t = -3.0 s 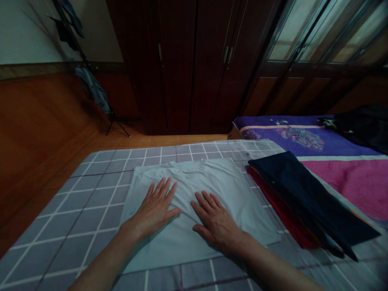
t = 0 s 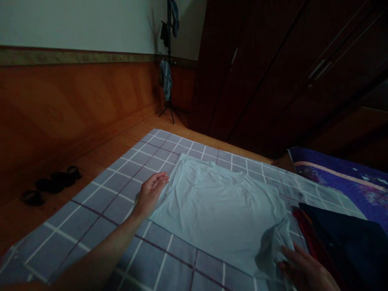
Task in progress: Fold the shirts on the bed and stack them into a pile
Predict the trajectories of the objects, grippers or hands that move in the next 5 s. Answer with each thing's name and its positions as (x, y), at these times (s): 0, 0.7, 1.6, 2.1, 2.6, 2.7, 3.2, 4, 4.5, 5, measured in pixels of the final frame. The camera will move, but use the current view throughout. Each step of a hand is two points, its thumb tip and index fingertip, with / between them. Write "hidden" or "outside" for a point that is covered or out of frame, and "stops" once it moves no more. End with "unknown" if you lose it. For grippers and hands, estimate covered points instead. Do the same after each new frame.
light blue shirt: (219, 212) (194, 194) (194, 199) (197, 204) (207, 253) (209, 255) (206, 241) (204, 250) (204, 238) (202, 242)
left hand: (166, 178)/(166, 175) (168, 193)/(169, 180) (161, 212)/(151, 216) (171, 214)/(164, 202) (163, 290)/(176, 247) (173, 278)/(184, 249) (190, 286)/(195, 281) (227, 239)/(235, 220) (239, 212)/(237, 191) (238, 218)/(243, 199)

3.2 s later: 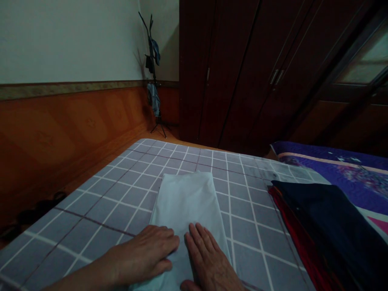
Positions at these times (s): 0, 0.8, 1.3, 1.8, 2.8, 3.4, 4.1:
light blue shirt: (185, 222) (183, 232) (185, 222) (181, 224) (182, 229) (183, 228) (185, 234)
left hand: (167, 261)/(172, 257) (203, 217)/(212, 201) (216, 194)/(215, 178) (216, 200)/(220, 184) (220, 211)/(224, 193) (189, 197)/(192, 181) (182, 201)/(187, 185)
right hand: (188, 285)/(184, 238) (184, 288)/(186, 236) (191, 256)/(185, 235) (183, 288)/(186, 235) (185, 289)/(190, 237) (184, 288)/(187, 235) (176, 205)/(184, 183)

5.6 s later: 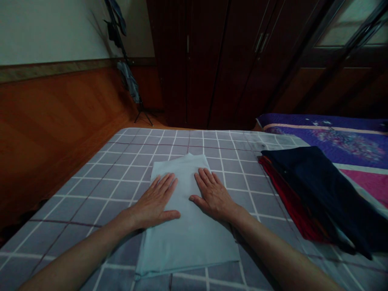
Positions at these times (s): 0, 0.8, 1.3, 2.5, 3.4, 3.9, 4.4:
light blue shirt: (185, 214) (185, 212) (184, 212) (182, 213) (186, 207) (309, 229) outside
left hand: (178, 213)/(178, 180) (169, 256)/(177, 213) (158, 186)/(153, 177) (151, 247)/(147, 246) unknown
right hand: (190, 198)/(195, 175) (191, 198)/(195, 175) (203, 183)/(209, 168) (229, 246)/(237, 255) (227, 238)/(220, 227) outside unknown

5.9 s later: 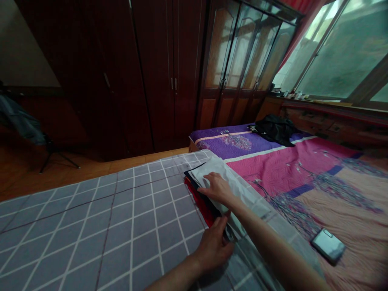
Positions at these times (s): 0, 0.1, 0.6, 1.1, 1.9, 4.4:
light blue shirt: (227, 190) (227, 188) (224, 189) (226, 191) (219, 194) (223, 194)
left hand: (231, 248)/(231, 214) (228, 248)/(228, 216) (223, 247)/(228, 222) (221, 240)/(230, 228) (217, 235)/(226, 222) (211, 216)/(205, 200)
right hand: (202, 187)/(205, 180) (197, 184)/(199, 181) (190, 173)/(194, 175) (192, 179)/(195, 169) (211, 182)/(216, 172) unknown

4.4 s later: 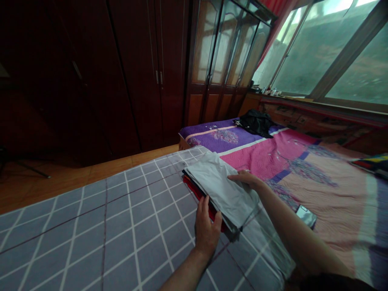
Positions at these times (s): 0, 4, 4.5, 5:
light blue shirt: (221, 188) outside outside hidden
stack of folded clothes: (209, 206) outside outside outside
red shirt: (203, 204) outside outside hidden

